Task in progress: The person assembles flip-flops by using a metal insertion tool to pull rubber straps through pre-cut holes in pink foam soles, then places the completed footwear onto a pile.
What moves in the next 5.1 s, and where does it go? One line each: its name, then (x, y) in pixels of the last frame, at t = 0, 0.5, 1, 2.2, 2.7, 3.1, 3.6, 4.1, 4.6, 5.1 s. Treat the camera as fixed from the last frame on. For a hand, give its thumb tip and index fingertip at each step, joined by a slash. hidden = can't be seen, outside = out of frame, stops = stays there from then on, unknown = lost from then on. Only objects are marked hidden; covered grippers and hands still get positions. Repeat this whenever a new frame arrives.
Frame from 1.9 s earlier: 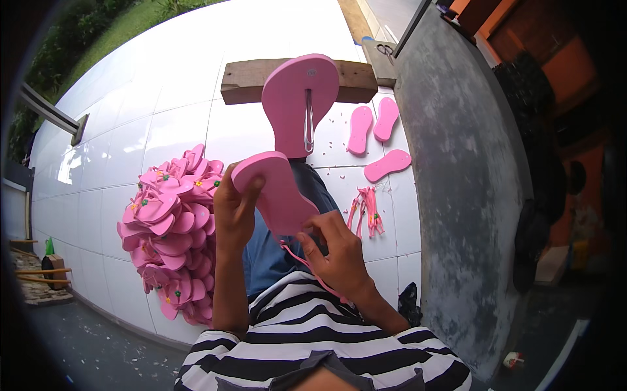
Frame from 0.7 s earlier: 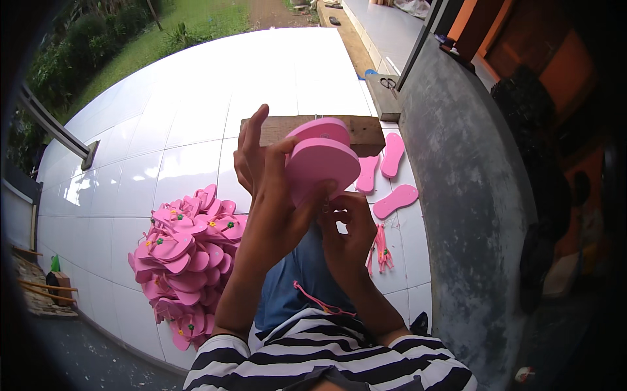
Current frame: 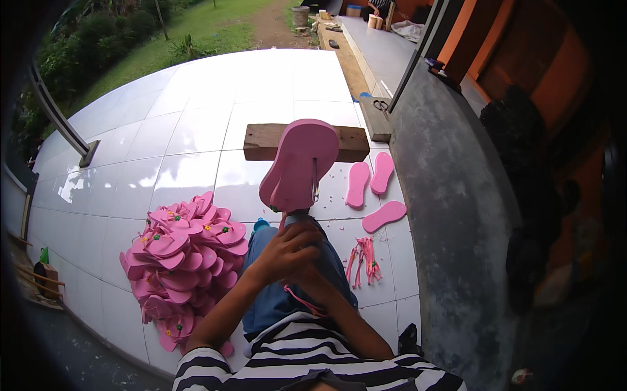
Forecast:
pink flip-flop with green flower: (299, 168) (299, 168) (305, 166) (304, 182) (303, 204) (310, 258) (317, 262) (393, 287) stops
pink rubber strap with yellow flower: (307, 304) (307, 304) (307, 304) (307, 304) (307, 304) (307, 304) (307, 304) (312, 309) (299, 245) (325, 256)
left hand: (310, 262)/(313, 251) (323, 256)/(328, 247) (302, 215)/(300, 195) (301, 160)/(294, 150) (295, 170)/(295, 171) (308, 250)/(296, 238) (302, 234)/(297, 229) (311, 319)/(316, 312) (291, 246)/(294, 244) (317, 253)/(324, 250)
right hand: (283, 269)/(280, 257) (347, 242)/(343, 241) (345, 198)/(329, 214) (331, 190)/(315, 197) (328, 178)/(313, 166) (311, 266)/(323, 237) (351, 274)/(341, 277) (385, 299)/(381, 302) (348, 263)/(340, 265) (335, 236)/(328, 220)

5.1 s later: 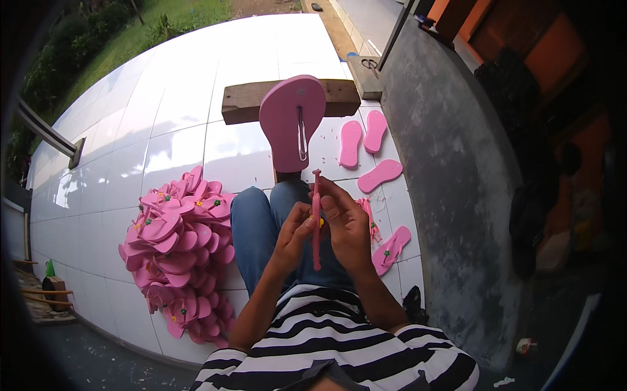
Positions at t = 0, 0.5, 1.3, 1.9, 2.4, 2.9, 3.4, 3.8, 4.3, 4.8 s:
pink foam flip-flop sole: (292, 121) (292, 121) (298, 119) (299, 127) (305, 140) (303, 164) (309, 166) (305, 173) (325, 262) (288, 236)
pink rubber strap with yellow flower: (317, 221) (308, 153) (310, 153) (325, 166) (316, 175) (329, 215) (330, 223) (331, 218) (320, 298) (304, 283)
left hand: (310, 219)/(317, 214) (281, 154)/(278, 146) (304, 94)/(298, 90) (313, 110)/(305, 103) (312, 124)/(310, 116) (309, 142)/(308, 135) (311, 154)/(307, 143) (311, 168)/(306, 156) (332, 263)/(327, 247) (288, 228)/(287, 209)
right hand: (327, 198)/(318, 181) (316, 163)/(318, 155) (316, 162)/(318, 150) (319, 162)/(321, 152) (323, 122)/(292, 101) (311, 137)/(296, 121) (318, 150)/(299, 135) (318, 167)/(297, 143) (335, 266)/(316, 237) (292, 239)/(305, 224)

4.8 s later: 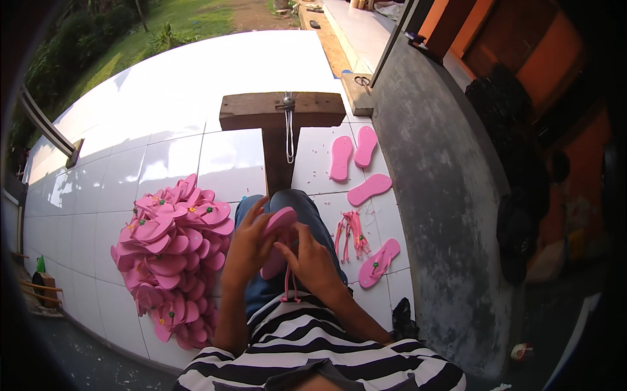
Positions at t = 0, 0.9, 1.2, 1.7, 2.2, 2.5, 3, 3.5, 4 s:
pink foam flip-flop sole: (277, 240) (288, 206) (309, 191) (291, 162) (294, 140) (294, 115) (294, 125) (300, 117) (298, 126)
pink rubber strap with yellow flower: (290, 283) (280, 257) (291, 230) (294, 223) (298, 215) (301, 209) (297, 225) (295, 192) (297, 197)
left hand: (276, 232)/(276, 213) (271, 237)/(260, 225) (272, 227)/(270, 207) (287, 208)/(276, 196) (295, 186)/(279, 169) (295, 170)/(284, 155) (295, 149)/(281, 139) (292, 116)/(280, 109) (267, 143)/(263, 130)
right hand: (280, 243)/(293, 230) (313, 215)/(293, 210) (314, 221)/(315, 202) (300, 208)/(308, 188) (299, 191)/(315, 163) (301, 179)/(325, 143) (299, 169)/(333, 121) (300, 129)/(332, 100) (305, 143)/(344, 124)

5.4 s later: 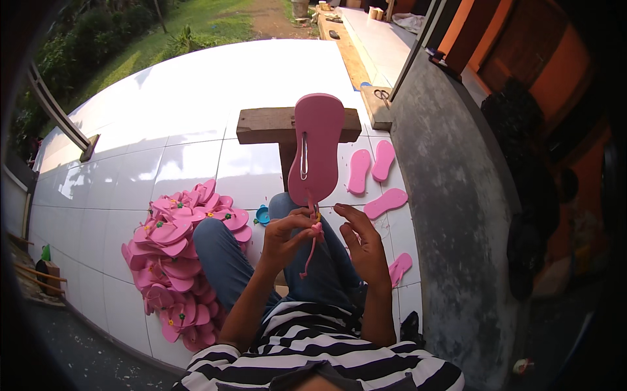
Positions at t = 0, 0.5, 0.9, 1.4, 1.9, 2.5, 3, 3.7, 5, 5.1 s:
pink foam flip-flop sole: (315, 149) (315, 149) (315, 149) (315, 149) (330, 142) (338, 163) (332, 186) (319, 250) (309, 187) (314, 187)
pink rubber strap with yellow flower: (313, 230) (307, 232) (308, 221) (326, 210) (335, 204) (327, 215) (311, 247) (299, 259) (298, 236) (307, 254)
left hand: (315, 232)/(316, 228) (297, 236)/(297, 230) (300, 207)/(297, 197) (283, 113)/(280, 106) (323, 130)/(320, 117) (330, 153)/(337, 147) (341, 154)/(346, 161) (318, 216)/(316, 213) (328, 194)/(303, 170) (330, 175)/(305, 152)
right hand: (341, 230)/(337, 215) (312, 236)/(309, 222) (312, 211)/(312, 202) (327, 184)/(334, 181) (322, 182)/(324, 175) (345, 159)/(352, 134) (326, 170)/(324, 158) (309, 251)/(320, 250) (332, 199)/(341, 189) (333, 199)/(342, 190)

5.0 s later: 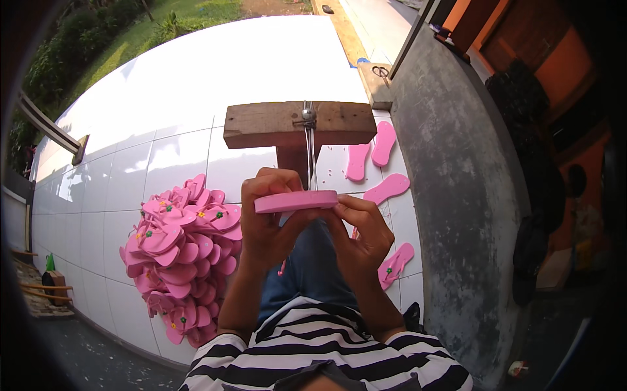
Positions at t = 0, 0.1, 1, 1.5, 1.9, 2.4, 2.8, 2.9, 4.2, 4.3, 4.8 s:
pink foam flip-flop sole: (296, 202) (301, 201) (296, 146) (296, 146) (294, 144) (301, 140) (297, 168) (299, 167) (318, 274) (314, 251) (282, 268)
pink rubber strap with yellow flower: (284, 264) (295, 284) (299, 223) (309, 201) (302, 206) (294, 197) (300, 213) (308, 218) (325, 313) (314, 294) (308, 287)
left hand: (317, 215)/(285, 189) (319, 189)/(288, 161) (315, 257)/(318, 252) (335, 223)/(342, 213) (282, 128)/(264, 96) (306, 123)/(297, 111) (286, 149)/(291, 143) (289, 147)/(294, 141) (318, 304)/(305, 276) (309, 263)/(304, 244) (265, 257)/(266, 251)
right hand: (323, 214)/(333, 204) (325, 215)/(335, 205) (322, 264)/(320, 267) (352, 196)/(342, 191) (326, 183)/(315, 207) (325, 171)/(305, 186) (333, 177)/(330, 168) (349, 147)/(323, 135) (332, 292)/(337, 267) (322, 272)/(338, 245) (331, 260)/(332, 236)

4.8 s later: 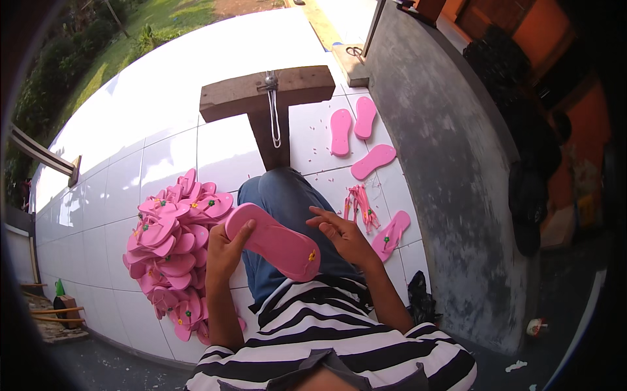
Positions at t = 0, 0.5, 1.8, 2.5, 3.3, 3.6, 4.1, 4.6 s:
pink flip-flop with green flower: (390, 236) (392, 235) (331, 174) (338, 168) (271, 208) (189, 222) (152, 301) (148, 281)
pink foam flip-flop sole: (273, 241) (325, 207) (320, 152) (340, 170) (278, 218) (202, 227) (151, 304) (147, 286)
pink rubber strap with yellow flower: (299, 254) (319, 187) (321, 139) (337, 154) (273, 212) (185, 227) (149, 301) (145, 280)
left hand: (252, 226)/(254, 223) (310, 248)/(309, 224) (302, 179)/(315, 170) (310, 184)/(328, 182) (277, 253)/(275, 242) (210, 261)/(202, 251) (166, 302)/(171, 308) (170, 181)/(157, 162)
right hand: (320, 225)/(318, 202) (365, 252)/(392, 245) (328, 234)/(347, 195) (327, 218)/(351, 181) (283, 265)/(284, 227) (273, 264)/(259, 238) (274, 257)/(265, 234) (275, 251)/(269, 233)

